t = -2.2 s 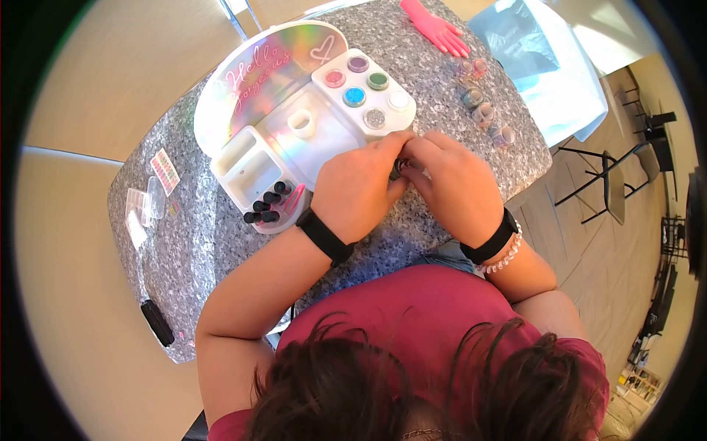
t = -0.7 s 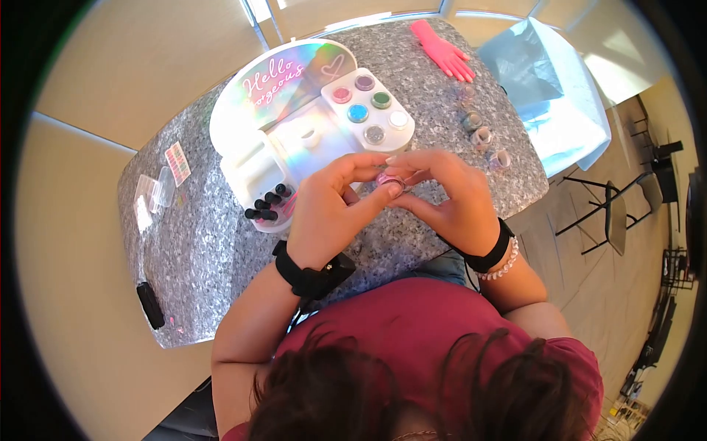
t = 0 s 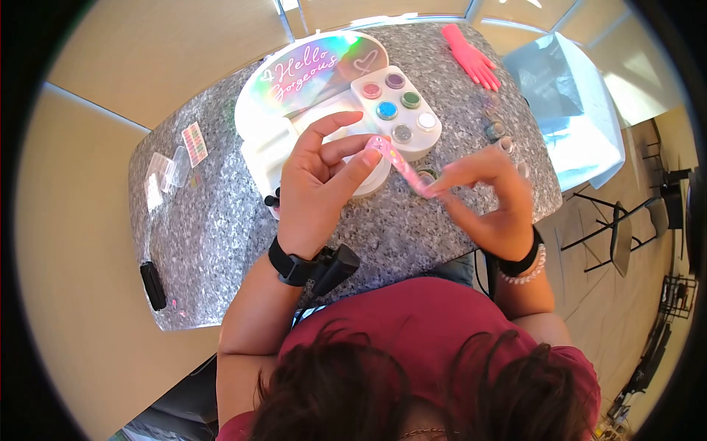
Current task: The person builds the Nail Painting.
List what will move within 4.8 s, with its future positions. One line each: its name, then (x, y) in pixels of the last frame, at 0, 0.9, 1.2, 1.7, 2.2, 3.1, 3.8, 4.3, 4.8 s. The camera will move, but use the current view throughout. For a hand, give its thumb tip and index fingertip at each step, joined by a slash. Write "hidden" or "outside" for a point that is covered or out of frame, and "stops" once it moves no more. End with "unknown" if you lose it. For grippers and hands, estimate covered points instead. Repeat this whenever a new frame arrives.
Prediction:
green patterned nail foil roll: (425, 178) (425, 178) (425, 178) (425, 178) (425, 178) (424, 183) (308, 193) (271, 171) (276, 174)
pink nail foil strip: (400, 164) (413, 225) (420, 185) (432, 169) (419, 182) (418, 185) hidden hidden hidden
left hand: (376, 148)/(356, 112) (418, 237)/(409, 151) (410, 199)/(387, 121) (387, 156)/(388, 128) (377, 158)/(386, 138) (390, 175)/(399, 162) (294, 216)/(290, 168) (271, 182)/(260, 149) (249, 165)/(250, 143)
right hand: (448, 184)/(456, 162) (417, 206)/(403, 205) (444, 181)/(442, 175) (439, 180)/(438, 166) (433, 185)/(430, 180) (428, 193)/(434, 182) (324, 192)/(311, 172) (452, 157)/(444, 110) (524, 158)/(536, 140)

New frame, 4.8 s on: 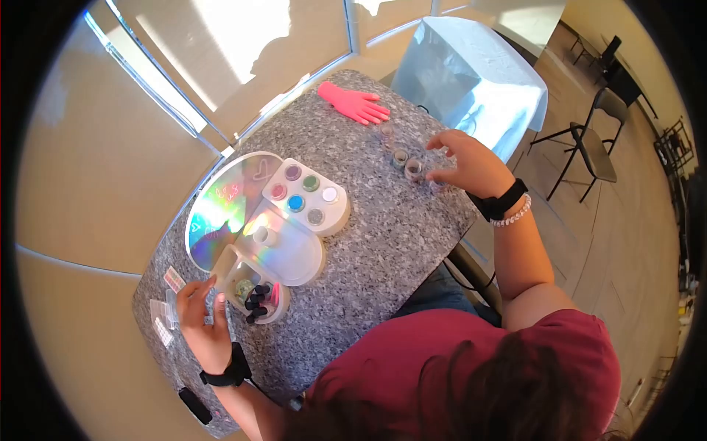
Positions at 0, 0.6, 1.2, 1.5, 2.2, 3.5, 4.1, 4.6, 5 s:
lilac dotted nail foil roll: (435, 182) (343, 248) (322, 258) (332, 254) (319, 249) (329, 256) (329, 256) (355, 274) (331, 272)
white floral nail foil roll: (414, 169) (414, 169) (414, 169) (414, 166) (343, 258) (340, 252) hidden hidden hidden
teal patterned nail foil roll: (400, 158) (400, 158) (400, 158) (400, 158) (400, 158) (400, 158) (400, 158) (401, 156) (336, 241)
left hand: (218, 293)/(210, 278) (342, 254)/(335, 232) (314, 263)/(284, 230) (317, 258)/(294, 227) (321, 256)/(299, 230) (328, 264)/(290, 227) (329, 266)/(291, 223) (355, 278)/(344, 251) (336, 270)/(314, 240)
right hand: (429, 170)/(434, 145) (349, 259)/(334, 233) (339, 275)/(330, 242) (385, 186)/(392, 152) (345, 275)/(334, 257) (338, 273)/(326, 231) (335, 257)/(338, 220) (402, 159)/(392, 145) (340, 253)/(323, 221)

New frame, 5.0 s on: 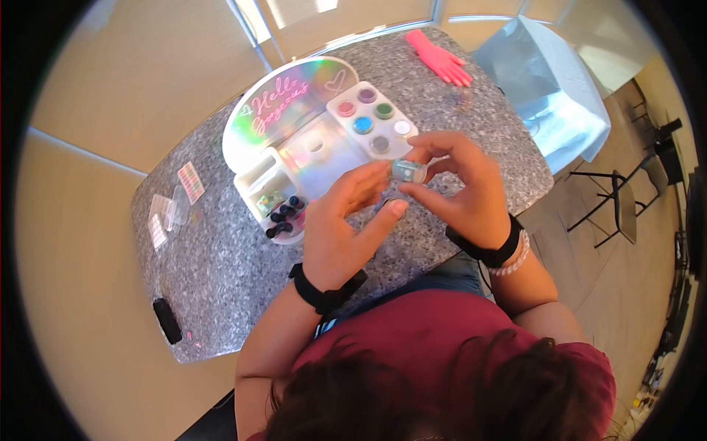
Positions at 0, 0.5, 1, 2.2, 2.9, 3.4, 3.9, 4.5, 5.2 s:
teal patterned nail foil roll: (408, 172) (392, 175) (377, 179) (385, 195) (397, 209) (398, 213) (395, 214) hidden hidden
purple patterned nail foil strip: (461, 101) (461, 101) (461, 101) (461, 101) (461, 101) (461, 101) (461, 101) (461, 101) (380, 189)
left hand: (398, 202)/(384, 162) (390, 203)/(392, 194) (349, 170)/(380, 167) (368, 186)/(392, 175) (383, 213)/(381, 181) (380, 219)/(380, 185) (383, 221)/(380, 187) (372, 194)/(370, 173) (387, 201)/(375, 167)
right hand: (412, 184)/(411, 142) (377, 222)/(354, 175) (386, 195)/(384, 184) (394, 207)/(392, 190) (400, 218)/(389, 200) (403, 223)/(393, 202) (396, 223)/(389, 204) (417, 163)/(420, 155) (389, 201)/(391, 175)

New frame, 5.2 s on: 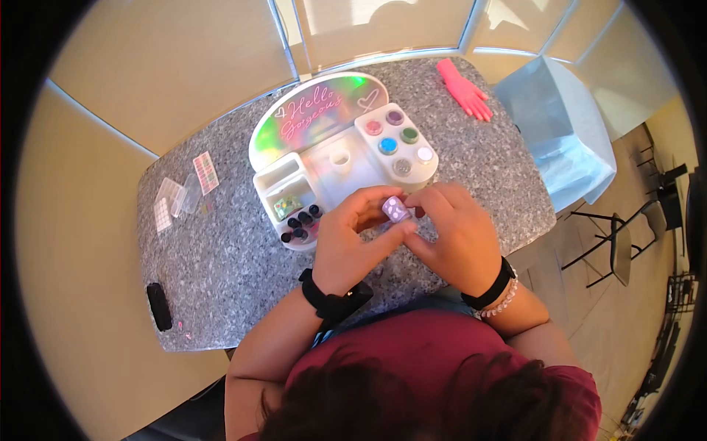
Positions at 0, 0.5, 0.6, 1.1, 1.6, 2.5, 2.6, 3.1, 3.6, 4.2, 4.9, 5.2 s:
purple patterned nail foil strip: (395, 209) (409, 205) (411, 198) (393, 204) (403, 226) (395, 199) (394, 202) (413, 220) (408, 226) (414, 224) (421, 225) (424, 227)
left hand: (407, 222)/(399, 188) (394, 213)/(395, 176) (389, 206)/(385, 168) (382, 199)/(375, 160) (400, 231)/(401, 216) (392, 207)/(392, 191) (396, 213)/(392, 193) (393, 228)/(392, 209) (396, 238)/(390, 219) (396, 236)/(390, 221) stops
right hand: (408, 222)/(415, 198) (428, 203)/(424, 194) (435, 197)/(433, 188) (398, 236)/(385, 220) (424, 211)/(413, 198) (401, 214)/(397, 200) (404, 215)/(400, 197) (414, 229)/(408, 212) (408, 235)/(400, 223) (407, 230)/(406, 219) (408, 234)/(404, 223) (412, 237)/(406, 227)

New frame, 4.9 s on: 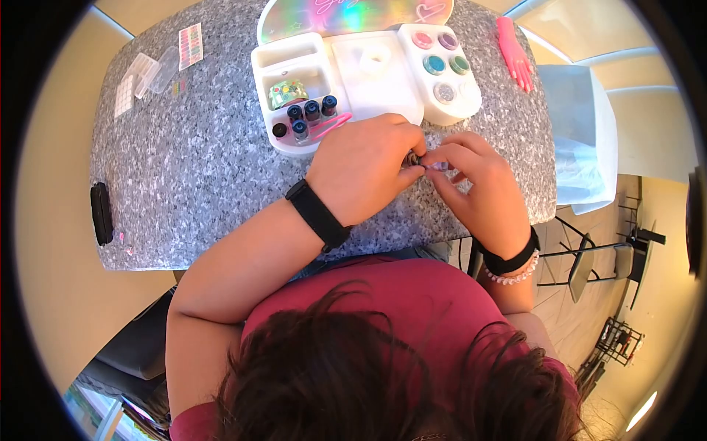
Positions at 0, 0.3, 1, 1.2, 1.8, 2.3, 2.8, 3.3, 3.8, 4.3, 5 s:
lilac dotted nail foil roll: (412, 160) (413, 160) (413, 161) (414, 161) (414, 160) (416, 162) (418, 162) (422, 171) (426, 174) (431, 171) (446, 153)
purple patterned nail foil strip: (437, 165) (439, 169) (438, 166) (438, 165) (437, 167) (438, 167) (439, 168) (445, 167) (447, 177) (434, 172) hidden
right hand: (435, 171)/(435, 156) (437, 176)/(435, 162) (432, 168)/(434, 156) (433, 166)/(438, 153) (435, 171)/(436, 155) (434, 168)/(440, 164) (437, 168)/(439, 162) (439, 173)/(445, 154) (442, 181)/(446, 169) (435, 186)/(445, 173) (447, 170)/(448, 139)

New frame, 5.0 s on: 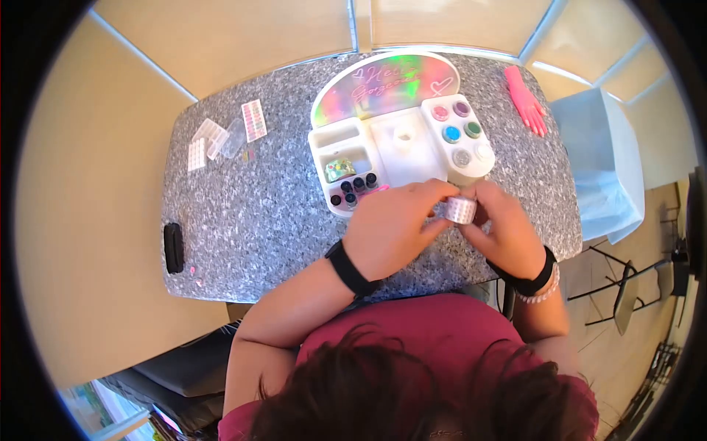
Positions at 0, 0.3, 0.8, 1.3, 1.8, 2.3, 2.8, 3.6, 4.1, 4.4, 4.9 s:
lilac dotted nail foil roll: (461, 209) (429, 184) (379, 138) (355, 158) stops
clear tray of press-on nails: (211, 136) (211, 136) (211, 136) (211, 136) (211, 136) (212, 135) (212, 120) (330, 112) stops
small white tray of press-on nails: (197, 154) (197, 154) (197, 154) (197, 154) (197, 154) (197, 154) (197, 154) (197, 154) (200, 171) (216, 139) (345, 120)
left hand: (441, 223)/(449, 194) (414, 202)/(417, 164) (334, 159)/(331, 132) (316, 172)/(326, 169) (286, 140)/(287, 130) (216, 142)/(196, 115) (207, 111)/(201, 92) (329, 109)/(329, 78) (207, 182)/(195, 155) (224, 138)/(211, 131) (328, 125)/(328, 111)
right hand: (464, 223)/(461, 198) (431, 199)/(436, 165) (386, 151)/(393, 126) (364, 167)/(355, 148) (372, 152)/(370, 148) (482, 155)/(479, 147) (495, 145)/(492, 139) (487, 152)/(482, 145) (487, 155)/(485, 146) (484, 148)/(480, 138) (392, 139)/(387, 128)

